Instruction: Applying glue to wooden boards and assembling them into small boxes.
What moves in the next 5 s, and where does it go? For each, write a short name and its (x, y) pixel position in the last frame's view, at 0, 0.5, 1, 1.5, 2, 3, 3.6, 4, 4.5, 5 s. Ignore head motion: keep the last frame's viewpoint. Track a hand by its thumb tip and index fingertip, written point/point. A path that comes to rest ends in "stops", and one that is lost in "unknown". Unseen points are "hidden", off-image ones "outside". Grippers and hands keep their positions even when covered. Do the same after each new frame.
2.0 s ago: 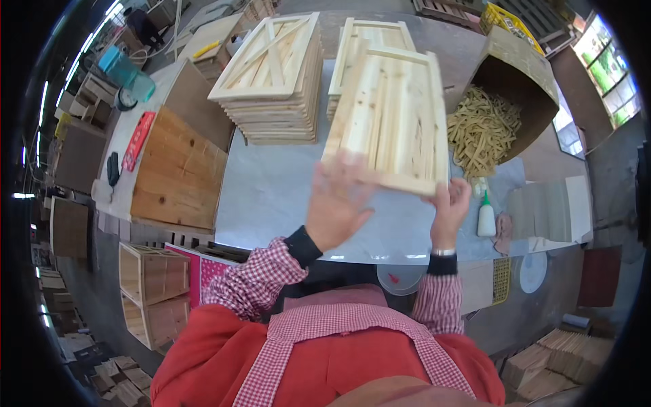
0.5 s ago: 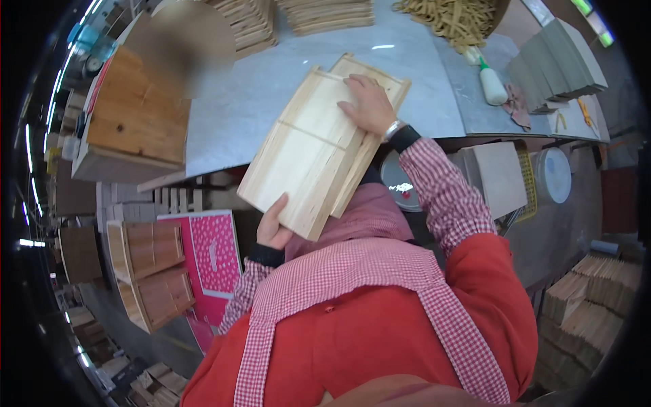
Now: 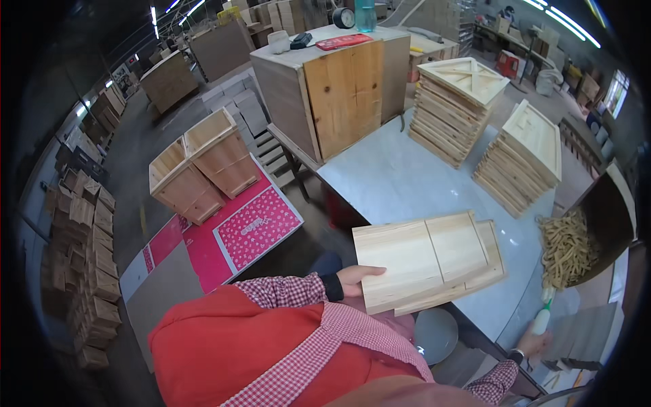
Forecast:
knotty grooved wooden board: (478, 273) (470, 274) (464, 285) (464, 286) (462, 286) (458, 285) (444, 293) (435, 298) (461, 289) (461, 289)
white glue bottle with green nozzle: (541, 319) (554, 305) (511, 247) (512, 244) (520, 285) (504, 273) (451, 244) (459, 282) (492, 319) (512, 298)
right hand: (536, 325)/(548, 332) (553, 309)/(550, 314) (509, 245)/(522, 253) (507, 245)/(523, 246) (518, 287)/(533, 284) (503, 276)/(519, 270) (449, 241)/(467, 239) (459, 284)/(478, 276) (496, 322)/(500, 323) (515, 296)/(513, 303)

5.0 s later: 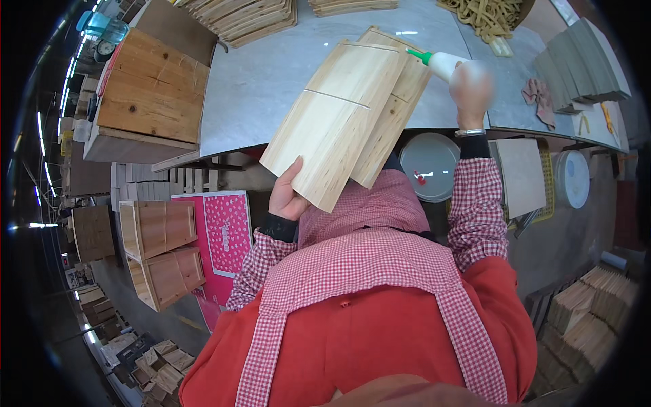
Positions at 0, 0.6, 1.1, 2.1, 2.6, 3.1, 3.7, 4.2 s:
pale grooved wooden board: (331, 122) (321, 108) (319, 104) (326, 114) (247, 108) (283, 103) hidden hidden
knotty grooved wooden board: (392, 114) (392, 114) (392, 114) (392, 114) (392, 114) (392, 114) (392, 114) (364, 103)
white glue bottle with green nozzle: (451, 68) (413, 130) (394, 157) (448, 80) (479, 91) (486, 80) (485, 83) (409, 50)
left hand: (298, 158)/(308, 152) (293, 137)/(305, 128) (294, 129)/(305, 120) (290, 160)/(297, 146) (228, 142)/(236, 135) (244, 155)/(255, 141) outside (316, 160)/(328, 157)
right hand: (460, 63)/(467, 71) (423, 124)/(433, 113) (401, 154)/(414, 134) (463, 75)/(472, 72) (494, 89)/(495, 89) (504, 83)/(501, 83) (495, 80)/(498, 78) (410, 44)/(424, 38)

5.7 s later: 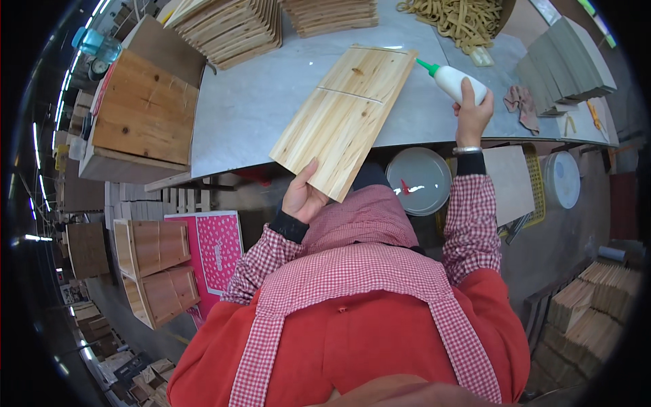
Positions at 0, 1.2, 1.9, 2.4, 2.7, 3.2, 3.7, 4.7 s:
knotty grooved wooden board: (343, 117) (327, 109) (329, 110) (327, 112) (297, 114) (269, 114) stops
white glue bottle with green nozzle: (458, 85) (402, 171) (424, 128) (423, 98) (448, 101) (475, 97) (471, 104) (514, 112)
left hand: (314, 162)/(326, 152) (309, 143)/(320, 131) (302, 157)/(314, 143) (301, 164)/(310, 151) (283, 165)/(288, 151) (249, 152)/(237, 163) outside (143, 33)/(142, 30)
right hand: (466, 81)/(472, 85) (409, 168)/(420, 152) (432, 126)/(440, 117) (434, 92)/(446, 85) (463, 99)/(463, 96) (493, 101)/(486, 95) (488, 104)/(480, 99) (533, 121)/(518, 111)

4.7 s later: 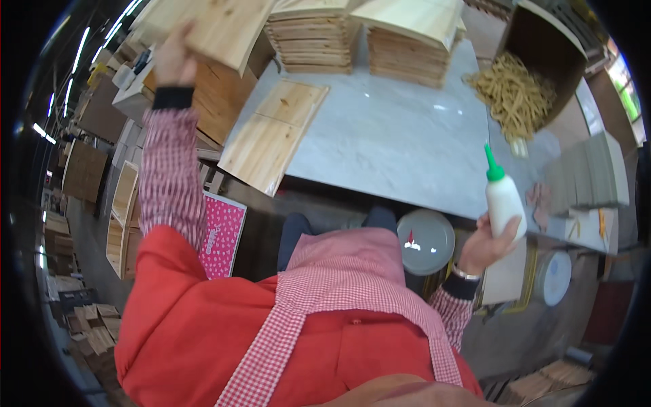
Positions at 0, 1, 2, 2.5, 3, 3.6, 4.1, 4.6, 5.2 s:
wide knotty wooden board: (219, 25) (375, 193) (361, 199) (360, 197) (357, 192) (365, 189) (361, 183) (361, 183) (351, 163)
cross-braced wooden board with yellow streak: hidden hidden (394, 228) (396, 224) (387, 237) (403, 227) (401, 214) stops
white glue bottle with green nozzle: (505, 205) (446, 130) (430, 129) (463, 167) (387, 157) (454, 214) (486, 170) (478, 168) (412, 239)
left hand: (186, 23)/(187, 20) (330, 221)/(337, 219) (328, 233)/(332, 225) (329, 229)/(334, 221) (337, 223)/(342, 216) (334, 219)/(339, 212) (318, 215)/(332, 205) (318, 215)/(331, 204) (320, 183)/(334, 171)
right hand: (523, 219)/(510, 204) (454, 122)/(459, 123) (431, 128)/(447, 118) (461, 165)/(477, 156) (387, 156)/(403, 143) (460, 213)/(473, 203) (497, 169)/(499, 171) (489, 162)/(492, 167) (424, 234)/(437, 221)

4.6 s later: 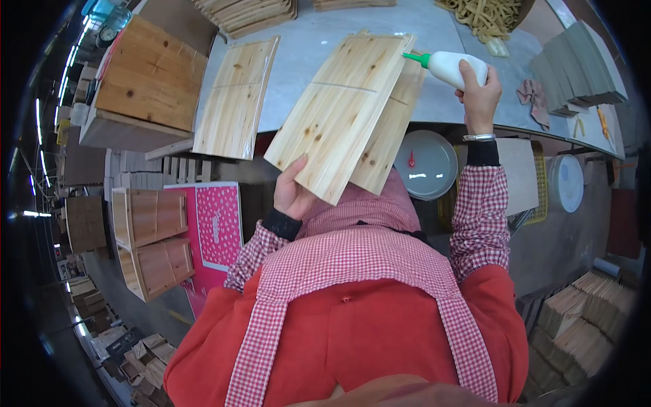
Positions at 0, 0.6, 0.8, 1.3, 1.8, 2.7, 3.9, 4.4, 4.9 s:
wide knotty wooden board: (338, 114) (301, 123) (295, 120) (287, 107) (303, 109) (208, 8) hidden hidden hidden
cross-braced wooden board with yellow streak: (390, 127) (390, 127) (390, 127) (390, 127) (390, 127) (390, 127) (351, 93) (348, 104) (350, 114)
white glue bottle with green nozzle: (455, 69) (402, 151) (405, 143) (437, 105) (457, 41) (485, 86) hidden (443, 76) (380, 72)
left hand: (302, 158)/(314, 145) (294, 125)/(306, 111) (292, 121)/(305, 107) (287, 136)/(298, 118) (289, 152)/(299, 133) (203, 5)/outside (325, 151)/(342, 150) (338, 156)/(353, 152) (346, 156)/(358, 148)
right hand: (464, 59)/(470, 65) (413, 141)/(424, 127) (412, 139)/(423, 122) (450, 104)/(455, 96) (465, 36)/(480, 39) (506, 95)/(504, 84) unknown

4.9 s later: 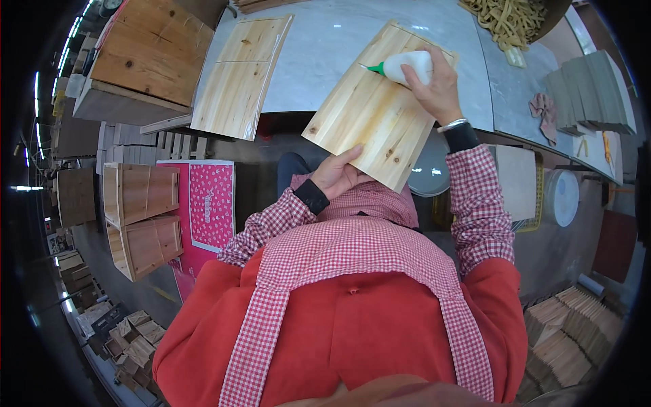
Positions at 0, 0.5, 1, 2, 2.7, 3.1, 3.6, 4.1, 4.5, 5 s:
cross-braced wooden board with yellow streak: (379, 110) (386, 108) (397, 105) (394, 93) (367, 75) (374, 86) (383, 87) (376, 73) (366, 63) (339, 69)
white glue bottle with green nozzle: (406, 68) (475, 120) (495, 127) (494, 109) (455, 154) (503, 93) (497, 76) (536, 104) stops
left hand: (359, 147)/(370, 139) (363, 148)/(372, 139) (351, 144)/(363, 133) (339, 135)/(354, 122) (336, 101)/(349, 86) (332, 129)/(344, 113) (334, 140)/(346, 119) (312, 139)/(325, 122) (303, 136)/(318, 120) (316, 137)/(329, 122)
right hand: (407, 67)/(422, 51) (479, 118)/(492, 107) (505, 128)/(509, 121) (505, 107)/(510, 99) (465, 152)/(481, 132) (514, 93)/(521, 87) (507, 75)/(520, 74) (535, 105)/(546, 116) (549, 111)/(554, 112) (508, 4)/outside

